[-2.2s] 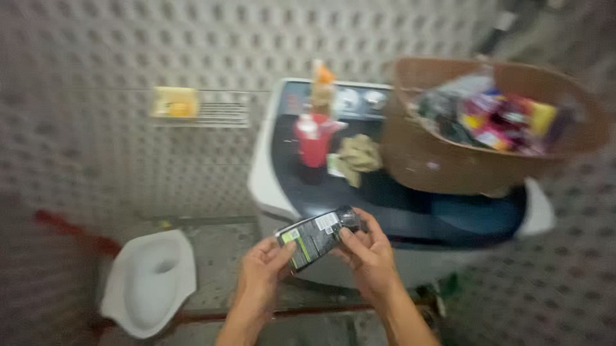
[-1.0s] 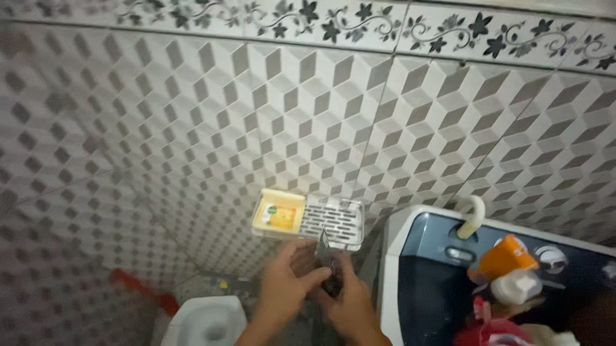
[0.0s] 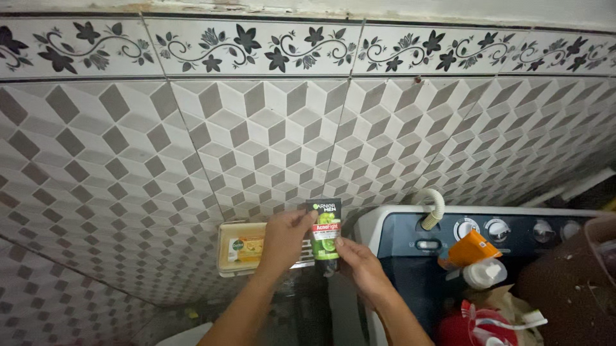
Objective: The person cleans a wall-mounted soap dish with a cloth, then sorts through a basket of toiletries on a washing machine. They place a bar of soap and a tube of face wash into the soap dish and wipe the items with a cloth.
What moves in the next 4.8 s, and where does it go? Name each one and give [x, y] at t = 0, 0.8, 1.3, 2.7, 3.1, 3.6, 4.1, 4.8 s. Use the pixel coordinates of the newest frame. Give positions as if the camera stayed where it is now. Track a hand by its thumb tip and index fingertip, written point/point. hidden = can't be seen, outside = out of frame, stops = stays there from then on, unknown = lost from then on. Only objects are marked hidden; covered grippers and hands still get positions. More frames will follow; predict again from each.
black and green face wash tube: [325, 235] [327, 229] [326, 227] [298, 207] [295, 209] [305, 203] [302, 207] [292, 198]
left hand: [315, 214]/[316, 224] [322, 228]/[319, 224] [322, 226]/[320, 216] [289, 201]/[317, 204] [274, 196]/[313, 196] [282, 191]/[320, 192] [279, 194]/[315, 192] [260, 191]/[306, 183]
right hand: [338, 239]/[320, 245] [338, 237]/[323, 236] [334, 257]/[322, 235] [306, 249]/[325, 232] [298, 249]/[325, 223] [305, 240]/[330, 222] [327, 237]/[329, 240] [312, 232]/[330, 220]

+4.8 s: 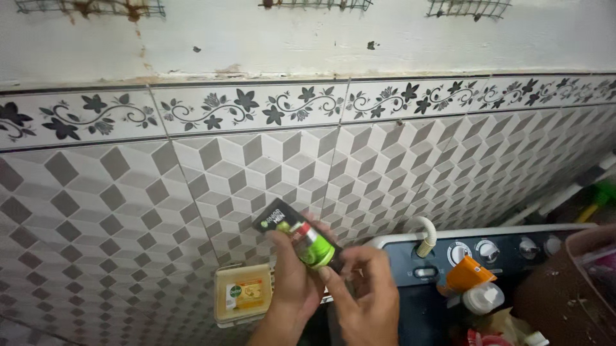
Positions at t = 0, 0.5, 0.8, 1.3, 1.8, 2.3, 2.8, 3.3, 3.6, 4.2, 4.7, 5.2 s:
black and green face wash tube: [300, 237] [320, 245] [316, 243] [321, 237] [321, 242] [324, 239] [331, 241] [311, 244] [310, 252] [308, 254] [329, 257] [328, 260]
left hand: [268, 233]/[312, 221] [319, 235]/[319, 230] [328, 245]/[312, 224] [335, 239]/[324, 224] [339, 240]/[329, 229] [343, 236]/[338, 230] [347, 236]/[343, 232] [328, 237]/[330, 236] [342, 257]/[343, 250] [330, 246]/[328, 248] [349, 303]/[319, 238] [348, 282]/[325, 239]
right hand: [324, 271]/[340, 257] [341, 265]/[351, 229] [353, 260]/[360, 221] [360, 252]/[366, 216] [357, 253]/[360, 217] [358, 251]/[359, 220] [364, 251]/[363, 227] [354, 255]/[350, 249] [350, 258]/[340, 258] [350, 260]/[343, 264] [368, 255]/[350, 250] [344, 246]/[341, 243]

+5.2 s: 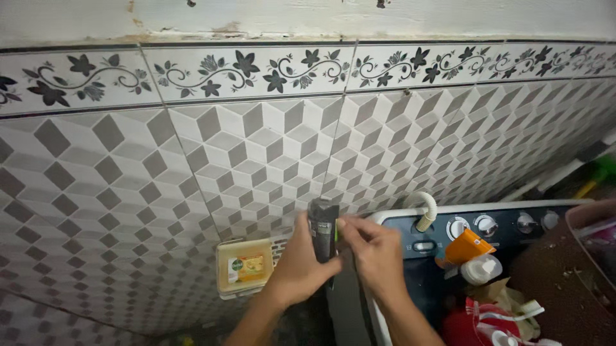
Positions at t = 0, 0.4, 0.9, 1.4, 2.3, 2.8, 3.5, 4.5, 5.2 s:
black and green face wash tube: [324, 236] [327, 218] [323, 220] [325, 223] [315, 237] [308, 265] [323, 271] [330, 260] [321, 252]
left hand: [344, 257]/[321, 216] [337, 243]/[320, 199] [340, 244]/[320, 202] [336, 248]/[315, 206] [331, 252]/[320, 226] [313, 262]/[333, 242] [320, 246]/[345, 252] [344, 285]/[334, 228] [315, 214]/[334, 226]
right hand: [340, 223]/[338, 220] [348, 214]/[346, 210] [347, 213]/[341, 206] [344, 211]/[342, 210] [332, 225]/[330, 220] [343, 227]/[343, 230] [352, 218]/[350, 221] [356, 246]/[340, 228] [345, 253]/[332, 231]

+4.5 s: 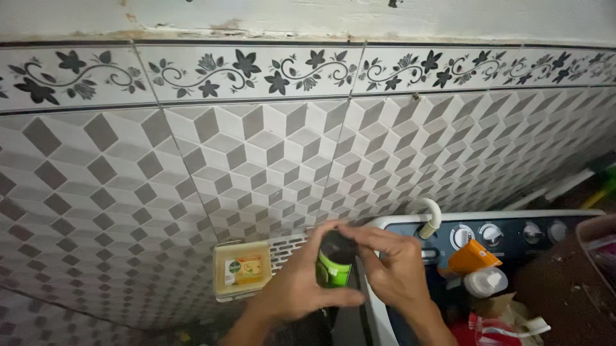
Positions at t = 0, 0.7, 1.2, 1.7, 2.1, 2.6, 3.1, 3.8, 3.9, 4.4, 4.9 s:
black and green face wash tube: [335, 262] [325, 253] [321, 246] [322, 256] [327, 247] [330, 244] [334, 267] [338, 259] [340, 258] [334, 229] [331, 231]
left hand: [349, 290]/[340, 230] [321, 214]/[339, 227] [308, 209]/[330, 217] [308, 213]/[347, 216] [327, 230]/[335, 214] [341, 241]/[338, 213] [347, 269]/[341, 214] [350, 267]/[337, 214] [350, 267]/[336, 216] [339, 240]/[331, 197] [336, 242]/[329, 203]
right hand: [362, 249]/[347, 231] [351, 256]/[339, 234] [354, 333]/[350, 329] [355, 245]/[350, 247] [342, 243]/[343, 235] [348, 244]/[345, 245] [364, 232]/[358, 223] [364, 235]/[358, 220] [365, 234]/[360, 220] [353, 220]/[351, 217] [350, 221]/[347, 217]

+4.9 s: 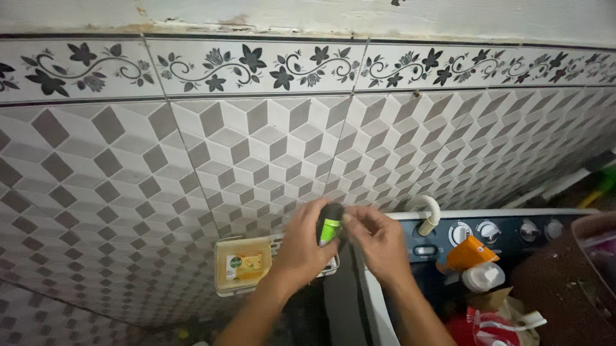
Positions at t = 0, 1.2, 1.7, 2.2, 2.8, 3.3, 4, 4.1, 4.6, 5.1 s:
black and green face wash tube: [330, 229] [323, 249] [313, 258] [323, 246] [312, 250] [320, 261] [326, 275] [303, 259] [317, 297] [332, 339]
clear plastic seal wrapper: hidden [334, 235] [342, 237] [348, 236] [341, 261] [346, 273] [362, 302] [365, 299] [382, 279] [376, 305]
left hand: [335, 239]/[328, 201] [330, 248]/[319, 211] [323, 254]/[325, 215] [346, 259]/[326, 226] [299, 227]/[320, 222] [307, 235]/[325, 224] [303, 247]/[321, 227] [283, 233]/[300, 216] [323, 240]/[337, 248] [356, 287]/[371, 301]
right hand: [348, 219]/[346, 215] [335, 236]/[340, 224] [345, 226]/[343, 230] [364, 224]/[357, 228] [365, 245]/[362, 254] [373, 254]/[375, 267] [385, 302]/[397, 313] [392, 303]/[404, 318] [415, 274]/[377, 252] [389, 306]/[403, 279]

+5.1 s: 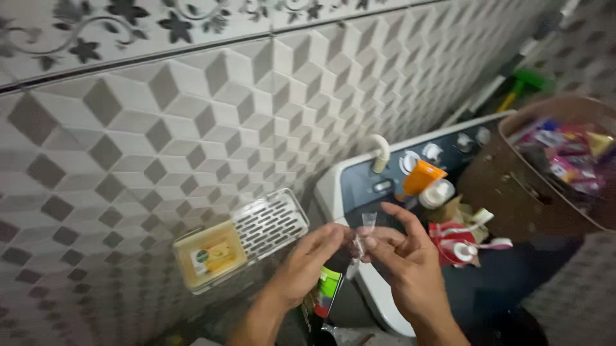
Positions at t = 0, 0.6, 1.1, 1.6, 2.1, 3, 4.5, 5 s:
black and green face wash tube: [327, 286] outside outside outside outside outside outside outside
clear plastic seal wrapper: [360, 242] [492, 292] outside outside outside hidden hidden hidden
left hand: [337, 231]/[354, 241] [498, 309]/[497, 302] outside outside outside outside outside outside
right hand: [372, 240]/[378, 212] [499, 325]/[504, 294] outside outside outside outside outside outside

